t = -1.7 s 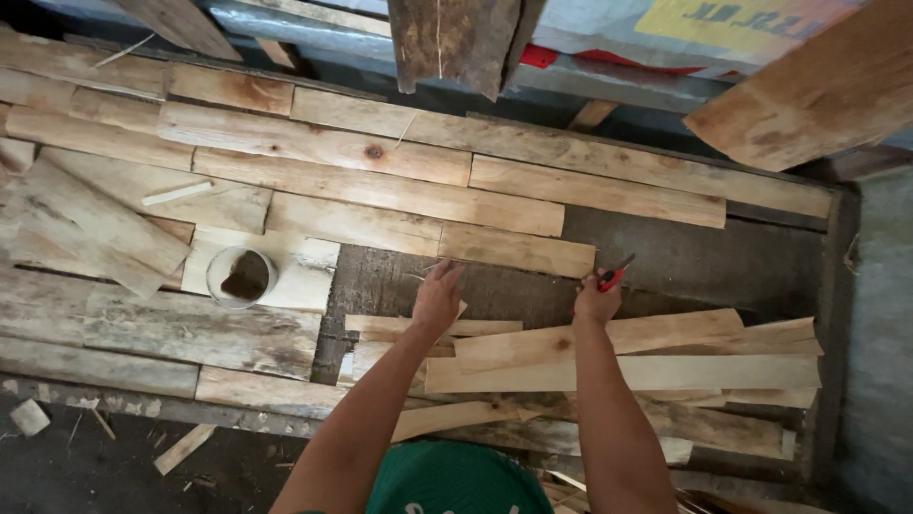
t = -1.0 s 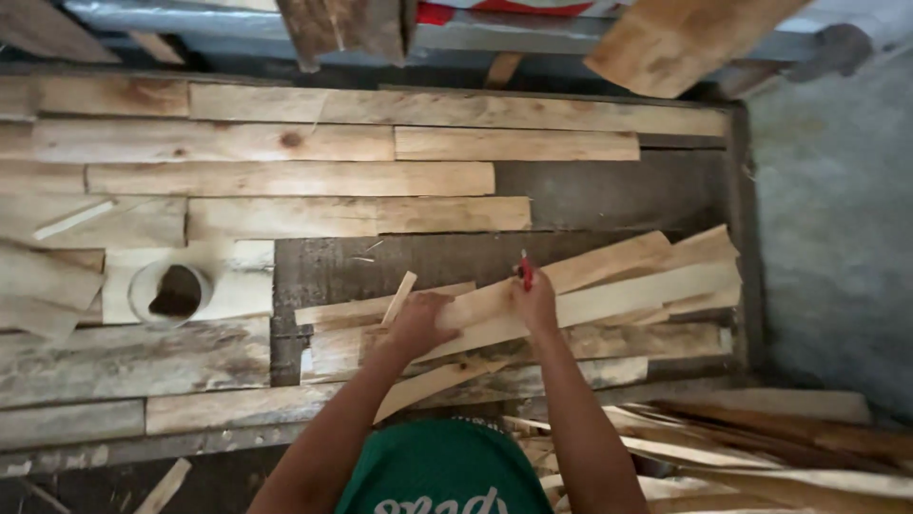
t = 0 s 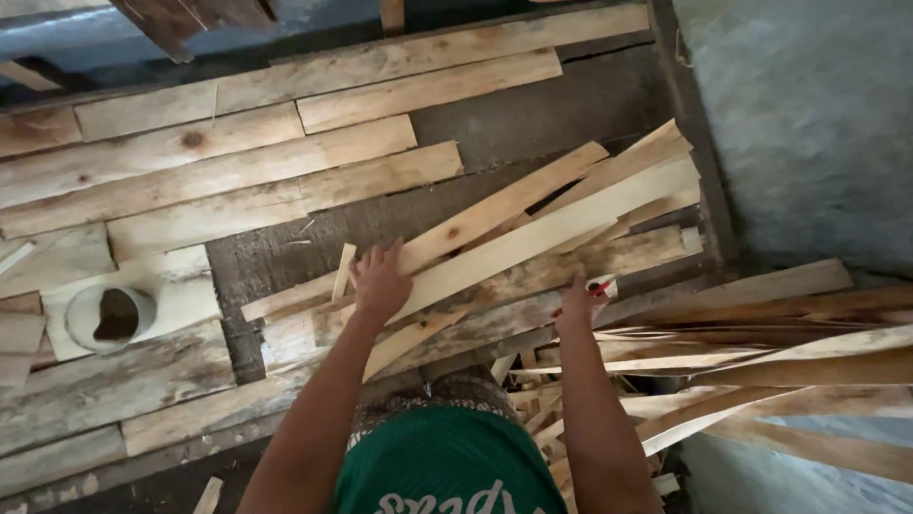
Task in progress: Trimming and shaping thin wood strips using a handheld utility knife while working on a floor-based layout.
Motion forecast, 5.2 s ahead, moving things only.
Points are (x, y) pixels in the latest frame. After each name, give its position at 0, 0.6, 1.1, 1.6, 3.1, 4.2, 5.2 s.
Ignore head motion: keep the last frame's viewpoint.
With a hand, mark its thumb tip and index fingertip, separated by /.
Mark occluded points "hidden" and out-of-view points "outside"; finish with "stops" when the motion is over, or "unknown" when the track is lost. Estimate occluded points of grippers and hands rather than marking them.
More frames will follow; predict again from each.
red utility knife: (591, 293) (534, 265) (495, 261) (512, 275) (424, 317) (436, 274) (446, 298)
long pale wood strip: (542, 236) (527, 210) (502, 204) (403, 191) stops
tan wood strip with small knot: (485, 216) (454, 211) (432, 212) (415, 170) stops
dark mottled brown wood strip: (521, 280) (475, 255) (421, 260) (338, 238) stops
pale wood strip with gray stains: (392, 364) (392, 364) (392, 364) (392, 364) (358, 341) (383, 347) (402, 335)
whitish wood strip with end knot: hidden (543, 266) (543, 266) (543, 266) (543, 266) (447, 290) (432, 261)
short orange wood strip with knot: (407, 340) (407, 340) (382, 319) (365, 327) (316, 288) stops
left hand: (410, 283)/(398, 240) (419, 290)/(410, 262) (391, 281)/(392, 263) (396, 323)/(390, 295) (387, 350)/(377, 318) (399, 351)/(396, 320) (424, 341)/(417, 304)
right hand: (569, 306)/(584, 285) (523, 251)/(521, 256) (482, 249)/(479, 257) (496, 262)/(496, 266) (429, 338)/(422, 304) (443, 286)/(446, 274) (446, 308)/(450, 296)

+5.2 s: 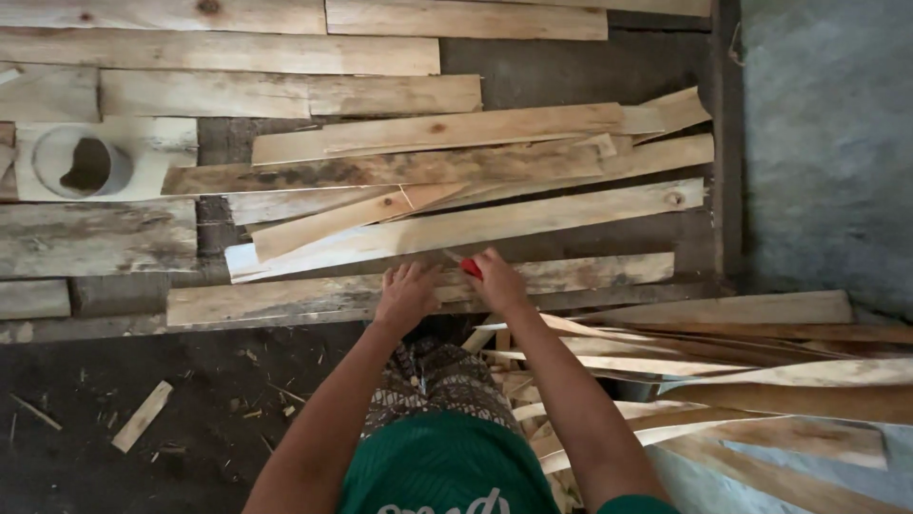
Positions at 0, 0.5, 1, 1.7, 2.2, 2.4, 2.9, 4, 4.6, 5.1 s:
red utility knife: (468, 266) (515, 246) (521, 245) (518, 252) (514, 257) (512, 258) (460, 256) (480, 229) (493, 225) (505, 225)
tan wood strip with small knot: (474, 128) (474, 128) (474, 128) (474, 128) (474, 128) (474, 128) (474, 128) (474, 128) (517, 157) (535, 174)
pale wood strip with gray stains: (425, 288) (475, 274) (493, 267) (486, 268) (455, 287) (437, 295) (484, 292) stops
short orange wood strip with knot: (349, 217) (349, 217) (349, 217) (349, 217) (349, 217) (349, 217) (349, 217) (378, 250) (366, 240) (366, 240)
left hand: (435, 303)/(438, 264) (440, 292)/(438, 260) (435, 281)/(436, 253) (437, 285)/(437, 257) (436, 287)/(418, 257) (425, 287)/(417, 262) (414, 276)/(404, 254) (408, 222)/(403, 220) (387, 180)/(385, 190) (372, 201)/(378, 193)
right hand: (466, 276)/(472, 265) (516, 259)/(524, 251) (517, 256)/(531, 251) (515, 263)/(526, 253) (512, 270)/(523, 255) (508, 270)/(519, 254) (450, 260)/(456, 251) (467, 226)/(471, 224) (476, 223)/(474, 222) (501, 207)/(497, 209)

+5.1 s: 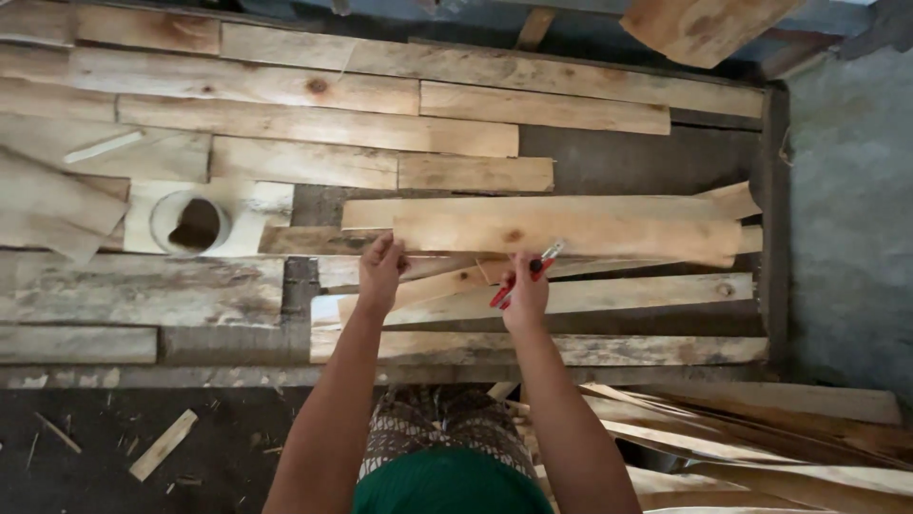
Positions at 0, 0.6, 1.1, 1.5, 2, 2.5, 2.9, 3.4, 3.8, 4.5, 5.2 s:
red utility knife: (528, 271) (518, 289) (487, 291) (482, 269) (524, 261) (522, 260) (525, 263) (505, 259) (469, 260) (404, 304) (382, 325)
long pale wood strip: (535, 208) (535, 208) (535, 208) (535, 208) (529, 227) (535, 226) (531, 205) (501, 255) (450, 272) (271, 367) (228, 387)
tan wood strip with small knot: (566, 236) (542, 263) (535, 285) (523, 268) (581, 262) (582, 268) (580, 268) (564, 249) (548, 230) stops
left hand: (399, 241)/(405, 233) (404, 258)/(408, 259) (398, 262)/(400, 263) (375, 235)/(375, 232) (413, 243)/(412, 220) (415, 244)/(418, 221) (409, 223)/(409, 209) (432, 229)/(414, 227) (414, 239)/(398, 233) (356, 318)/(333, 276) (337, 343)/(325, 302)
right hand: (525, 254)/(520, 255) (507, 272)/(503, 282) (474, 296)/(491, 265) (480, 278)/(483, 244) (530, 287)/(524, 246) (515, 270)/(528, 250) (513, 269)/(531, 247) (484, 264)/(509, 231) (461, 272)/(473, 237) (398, 322)/(403, 282) (373, 343)/(380, 304)

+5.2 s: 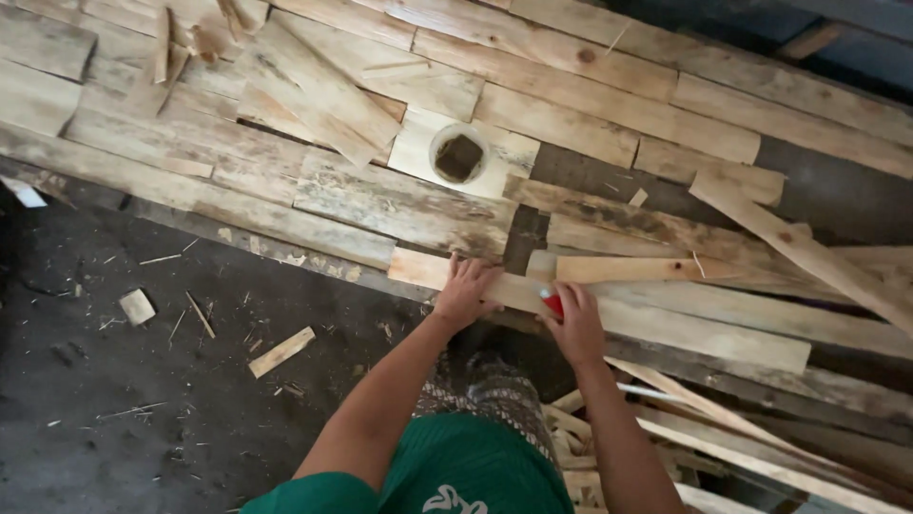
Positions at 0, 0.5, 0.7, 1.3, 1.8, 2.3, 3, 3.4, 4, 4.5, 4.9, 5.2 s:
red utility knife: (552, 303) (551, 299) (551, 283) (545, 289) (545, 289) (547, 291) (543, 289) (541, 288) (545, 286) (550, 278) stops
long pale wood strip: (591, 311) (583, 307) (581, 291) (580, 300) stops
left hand: (502, 308)/(501, 268) (500, 306)/(498, 267) (502, 297)/(497, 259) (495, 294)/(491, 254) (494, 294)/(491, 256) (490, 292)/(493, 260) (485, 284)/(487, 257) (485, 285)/(488, 256) (481, 285)/(486, 259) (477, 266)/(488, 255) (488, 279)/(490, 259) (491, 289)/(493, 261)
right hand: (538, 317)/(556, 283) (543, 315)/(558, 280) (545, 306)/(559, 268) (530, 306)/(551, 272) (529, 308)/(549, 273) (542, 301)/(553, 280) (536, 297)/(548, 277) (537, 297)/(548, 276) (539, 295)/(551, 277) (543, 284)/(556, 271) stops

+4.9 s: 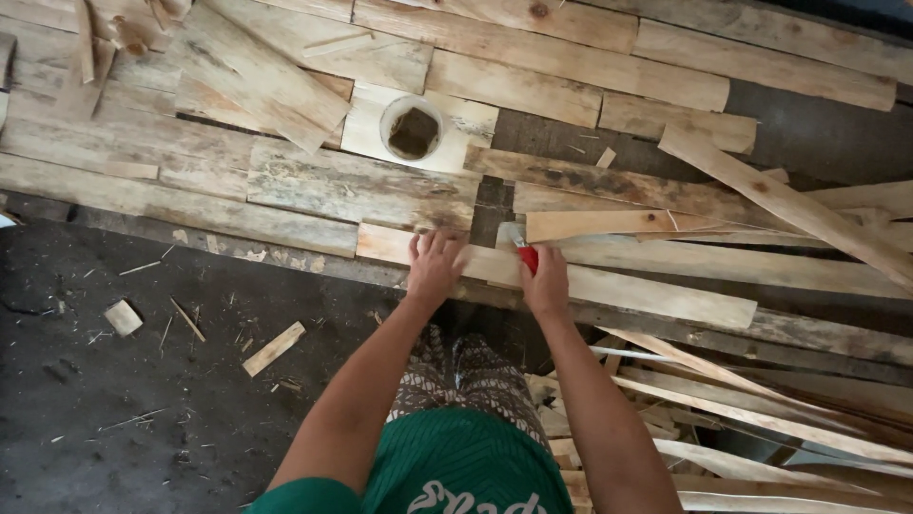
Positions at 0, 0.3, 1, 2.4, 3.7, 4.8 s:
red utility knife: (526, 256) (523, 256) (522, 260) (503, 274) stops
left hand: (463, 263)/(463, 242) (467, 273)/(466, 244) (464, 270)/(467, 242) (471, 267)/(473, 240) (473, 267)/(474, 240) (472, 268)/(482, 243)
right hand: (520, 263)/(532, 247) (517, 261)/(528, 244) (515, 267)/(528, 250) (499, 288)/(516, 263) stops

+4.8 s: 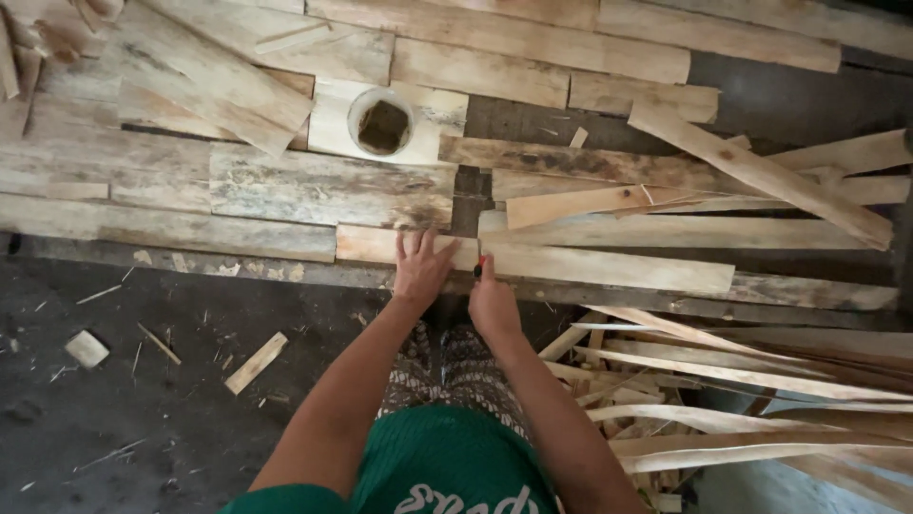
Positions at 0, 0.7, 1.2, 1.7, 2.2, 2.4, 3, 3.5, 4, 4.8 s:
red utility knife: (479, 267) (480, 269) (480, 269) (479, 267) (480, 267) (479, 267) (480, 271) (478, 276) (478, 281) (483, 287)
right hand: (474, 284)/(491, 254) (475, 286)/(494, 256) (475, 287)/(495, 256) (475, 284)/(495, 255) (478, 285)/(494, 255) (476, 286)/(494, 255) (477, 291)/(493, 261) (477, 297)/(494, 268) (476, 303)/(494, 275) (479, 316)/(497, 285)

